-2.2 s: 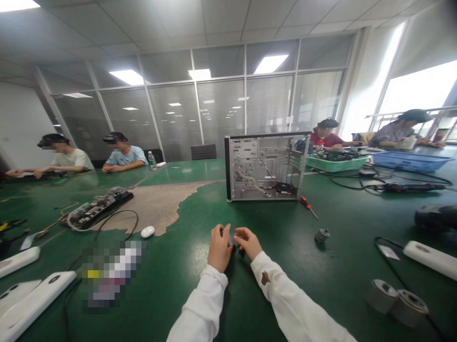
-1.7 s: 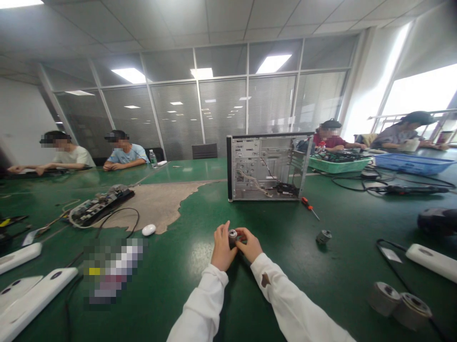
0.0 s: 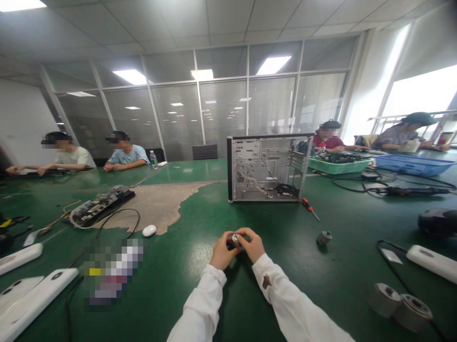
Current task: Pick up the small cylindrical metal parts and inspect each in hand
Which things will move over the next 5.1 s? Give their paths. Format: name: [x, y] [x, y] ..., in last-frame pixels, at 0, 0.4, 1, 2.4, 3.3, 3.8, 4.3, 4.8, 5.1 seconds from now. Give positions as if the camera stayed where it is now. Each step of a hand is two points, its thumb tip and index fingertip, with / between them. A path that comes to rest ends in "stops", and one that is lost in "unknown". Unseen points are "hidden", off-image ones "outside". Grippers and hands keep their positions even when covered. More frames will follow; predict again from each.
cylindrical metal socket: [233, 240] [235, 240] [231, 237] [239, 247] [341, 264] stops
right hand: [239, 236]/[236, 236] [245, 230]/[243, 230] [259, 243]/[254, 237] [243, 253]/[236, 243] [299, 280]/[283, 260] unknown

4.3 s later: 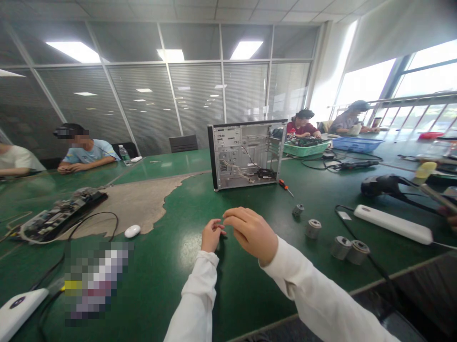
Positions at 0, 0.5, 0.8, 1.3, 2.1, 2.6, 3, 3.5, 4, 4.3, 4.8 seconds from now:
cylindrical metal socket: [358, 252] [358, 252] [358, 252] [358, 251] [358, 251] [360, 265] [255, 245] [217, 229] stops
left hand: [220, 229]/[221, 221] [219, 230]/[221, 222] [219, 229]/[221, 222] [219, 229]/[221, 222] [219, 229]/[221, 222] [219, 229]/[221, 222] [218, 230]/[220, 223] [215, 235]/[213, 217] [221, 234]/[221, 224] [220, 230]/[214, 222] [213, 224]/[211, 223]
right hand: [233, 229]/[220, 228] [245, 231]/[241, 235] [298, 224]/[297, 223] [316, 221]/[315, 222] [349, 254]/[346, 243] [348, 266]/[349, 255] [252, 256]/[245, 234] [233, 230]/[228, 217] [232, 232]/[227, 221] [233, 232]/[228, 221] [227, 237]/[224, 223]

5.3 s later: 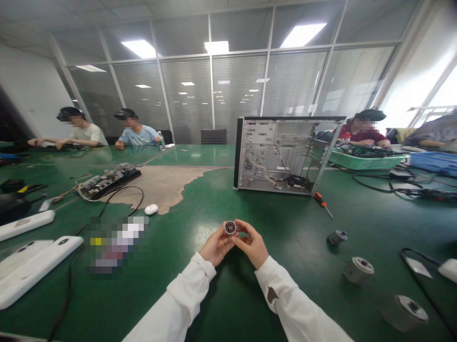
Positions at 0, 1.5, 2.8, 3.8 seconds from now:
left hand: [226, 224]/[232, 226] [223, 221]/[231, 225] [218, 219]/[227, 218] [231, 244]/[239, 221]
right hand: [234, 239]/[236, 222] [241, 230]/[242, 223] [242, 233]/[242, 226] [233, 241]/[235, 230]

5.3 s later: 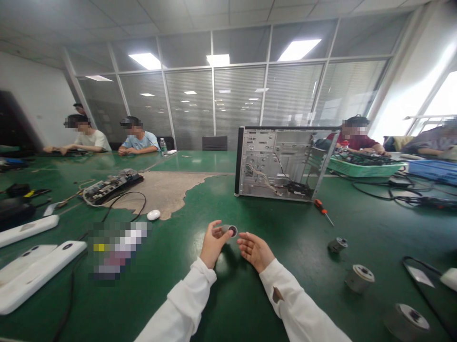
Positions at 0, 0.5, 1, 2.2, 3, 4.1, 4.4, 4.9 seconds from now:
cylindrical metal socket: [231, 231] [231, 239] [237, 242] [231, 245] [221, 242] [221, 236] stops
left hand: [231, 232]/[222, 223] [234, 253]/[238, 227] [236, 255]/[241, 231] [233, 254]/[234, 231] [227, 253]/[226, 230] [226, 246]/[223, 227] [223, 248]/[224, 229] [218, 246]/[225, 230]
right hand: [246, 233]/[242, 235] [244, 235]/[243, 234] [243, 237]/[242, 235] [233, 253]/[234, 239] [228, 241]/[227, 235] [252, 241]/[251, 240] [262, 243]/[260, 236] [262, 243]/[259, 238]

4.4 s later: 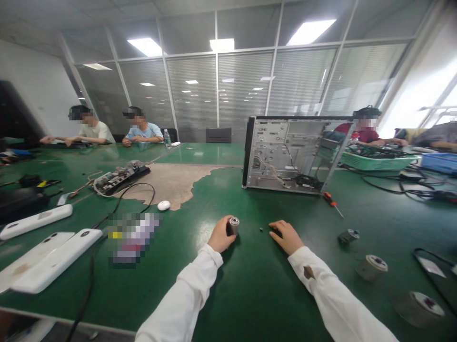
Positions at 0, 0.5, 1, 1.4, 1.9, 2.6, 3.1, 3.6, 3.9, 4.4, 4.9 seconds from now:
cylindrical metal socket: [233, 225] [233, 226] [244, 230] [270, 239] [375, 262] [373, 276] [373, 276] [376, 275] [386, 276] [387, 283] [387, 283]
cylindrical metal socket: [419, 310] [419, 310] [419, 310] [419, 310] [419, 310] [419, 310] hidden hidden hidden [411, 301] [336, 273]
left hand: [234, 237]/[235, 219] [229, 235]/[235, 220] [237, 237]/[244, 227] [239, 232]/[243, 226] stops
right hand: [272, 232]/[269, 226] [272, 232]/[268, 228] [249, 238]/[245, 220] [269, 242]/[264, 232] [357, 272]/[351, 254] [276, 244]/[268, 246] [386, 271]/[386, 268] [377, 275]/[378, 258] [378, 273]/[384, 260] [412, 307]/[413, 286] [332, 276]/[331, 266]

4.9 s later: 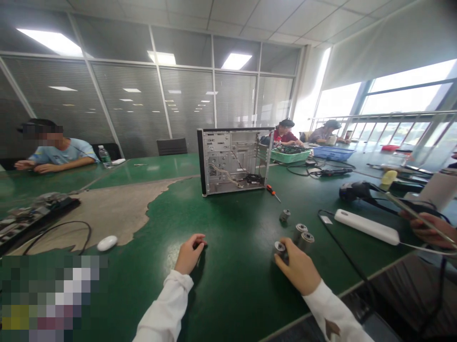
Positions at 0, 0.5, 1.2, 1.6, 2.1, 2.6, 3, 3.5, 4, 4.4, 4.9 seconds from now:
cylindrical metal socket: [281, 251] [200, 237] [201, 232] [202, 234] [199, 233] [202, 233] [204, 234] [207, 231] [202, 228] stops
left hand: [204, 244]/[205, 238] [202, 246]/[201, 229] [204, 237]/[204, 224] [204, 240]/[205, 224] [204, 236]/[200, 224] [198, 229]/[199, 228] [200, 229]/[206, 231] [204, 230]/[210, 232] [194, 227]/[208, 232] [193, 226]/[205, 228] [203, 232]/[201, 227]
right hand: [279, 255]/[278, 247] [216, 242]/[212, 225] [216, 237]/[211, 227] [213, 245]/[207, 232] [212, 246]/[206, 231] [208, 242]/[207, 229] [211, 232]/[209, 226] [213, 229]/[211, 228] stops

